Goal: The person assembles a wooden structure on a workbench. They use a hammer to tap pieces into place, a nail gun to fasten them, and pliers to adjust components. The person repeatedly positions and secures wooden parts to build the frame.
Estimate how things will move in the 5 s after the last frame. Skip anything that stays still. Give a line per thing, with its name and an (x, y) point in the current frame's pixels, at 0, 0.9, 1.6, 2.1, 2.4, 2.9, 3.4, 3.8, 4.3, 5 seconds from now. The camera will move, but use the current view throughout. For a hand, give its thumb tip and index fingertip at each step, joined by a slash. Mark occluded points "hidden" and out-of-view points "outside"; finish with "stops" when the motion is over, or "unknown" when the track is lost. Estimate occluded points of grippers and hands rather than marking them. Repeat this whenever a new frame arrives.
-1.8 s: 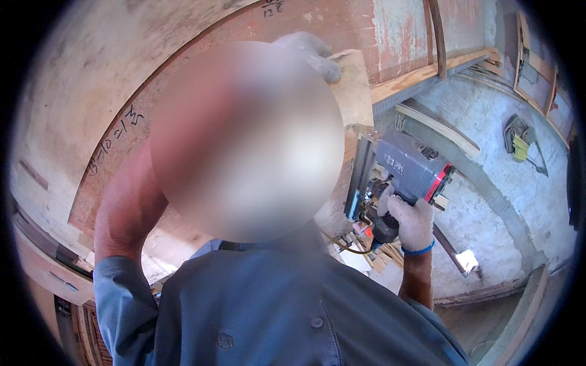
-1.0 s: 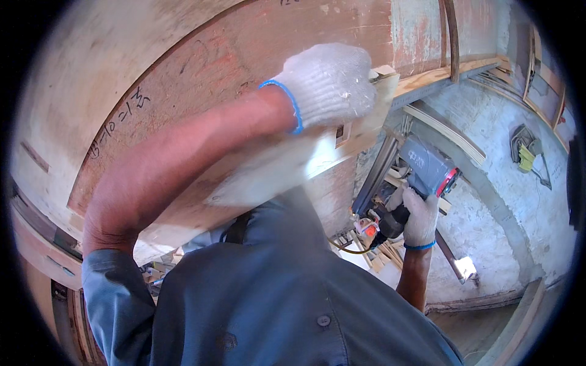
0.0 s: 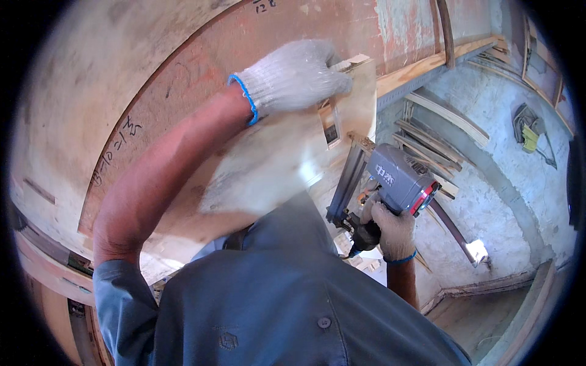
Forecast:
gray pneumatic nail gun: (386, 188) (406, 185) (386, 199) (383, 193) (405, 184) (402, 184) (394, 188) (389, 182) (388, 187) (397, 194)
notched plywood panel with wood battens: (270, 165) (254, 176) (265, 182) (264, 178) (268, 162) (266, 164) (268, 179) (266, 180) (263, 182) (254, 187)
left hand: (344, 83)/(319, 76) (354, 88)/(338, 85) (355, 116)/(343, 95) (358, 103)/(343, 97) (343, 87)/(334, 88) (345, 97)/(334, 100) (345, 109)/(333, 102) (350, 110)/(338, 108) (319, 56)/(317, 46) (276, 167)/(238, 162)
right hand: (375, 204)/(373, 197) (394, 207)/(393, 201) (379, 216)/(376, 217) (379, 207)/(376, 205) (395, 208)/(391, 199) (392, 209)/(388, 200) (383, 212)/(377, 206) (374, 200)/(374, 192) (368, 202)/(371, 198) (383, 210)/(390, 194)

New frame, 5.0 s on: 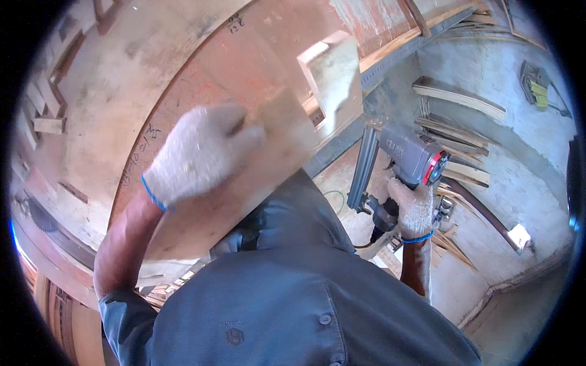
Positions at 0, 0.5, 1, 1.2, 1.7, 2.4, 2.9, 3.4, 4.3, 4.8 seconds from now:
gray pneumatic nail gun: (398, 165) (404, 169) (401, 164) (402, 161) (402, 158) (409, 162) (380, 151) (386, 162) (369, 127) (377, 136)
notched plywood panel with wood battens: (252, 169) (292, 205) (281, 201) (278, 196) (281, 194) (278, 200) (251, 149) (265, 162) stops
left hand: (256, 138)/(230, 143) (297, 187)/(298, 182) (337, 133)/(343, 105) (339, 132)/(349, 99) (342, 128)/(349, 98) (334, 131)/(341, 102) (257, 54)/(276, 66) (308, 65)/(293, 74) stops
right hand: (387, 183)/(392, 167) (389, 180)/(387, 166) (387, 184)/(388, 165) (385, 185)/(388, 163) (384, 180)/(388, 171) (386, 182)/(390, 175) (369, 170)/(371, 160) (369, 191)/(377, 173) (360, 145)/(359, 130) (370, 156)/(368, 138)

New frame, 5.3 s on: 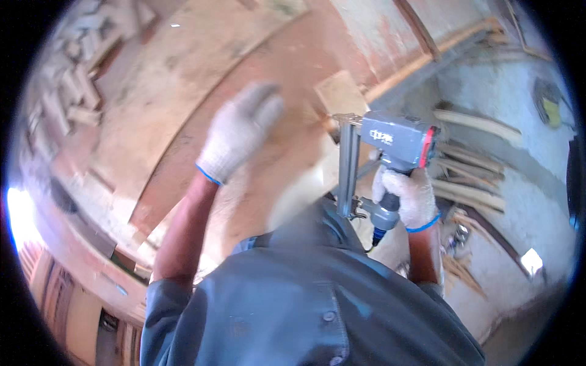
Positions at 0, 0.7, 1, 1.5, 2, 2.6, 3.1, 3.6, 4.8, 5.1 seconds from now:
gray pneumatic nail gun: (386, 148) (269, 195) (223, 239) (129, 285) (146, 263) (148, 246) (292, 146) (337, 124) (395, 200) (396, 192)
notched plywood panel with wood battens: (266, 188) (203, 239) (203, 239) (203, 239) (203, 239) (203, 239) (203, 239) (203, 239) (203, 239) (259, 176)
strip of metal nails: hidden (125, 296) (125, 296) (125, 296) (124, 285) (106, 280) (203, 230) (288, 186) hidden hidden
left hand: (286, 110)/(282, 93) (294, 264)/(308, 229) (273, 299)/(296, 264) (196, 315)/(210, 298) (126, 284)/(126, 284) (114, 286)/(114, 277) (200, 228)/(201, 217) (270, 201)/(276, 146) (235, 154)/(219, 136) (221, 158)/(215, 160)
right hand: (386, 178)/(376, 158) (296, 194)/(281, 174) (257, 247)/(244, 220) (141, 293)/(155, 280) (156, 280)/(163, 262) (176, 270)/(152, 243) (315, 178)/(276, 156) (359, 152)/(320, 132) (394, 215)/(385, 195) (387, 208)/(386, 201)

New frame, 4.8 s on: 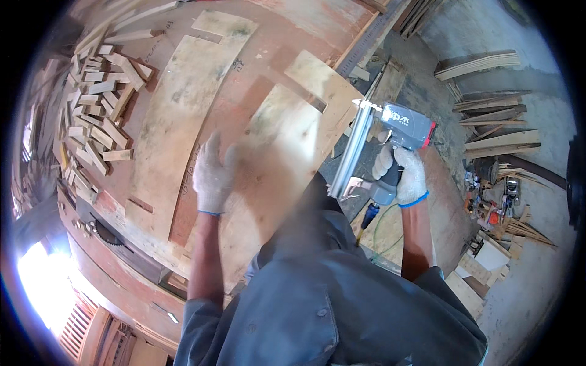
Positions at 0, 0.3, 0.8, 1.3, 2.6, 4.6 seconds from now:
gray pneumatic nail gun: (392, 135) (390, 128) (367, 111) (358, 100) (379, 94) (345, 83)
notched plywood panel with wood battens: (273, 163) (273, 168) (275, 169) (279, 168) (272, 164) (252, 168)
left hand: (239, 147)/(226, 140) (235, 160)/(234, 168) (237, 160)/(235, 167) (241, 159)/(236, 175) (231, 163)/(233, 178) (180, 153)/(171, 144)
right hand: (397, 149)/(382, 137) (388, 147)/(386, 141) (369, 128)/(371, 130) (360, 118)/(365, 121) (379, 113)/(384, 119) (345, 98)/(350, 101)

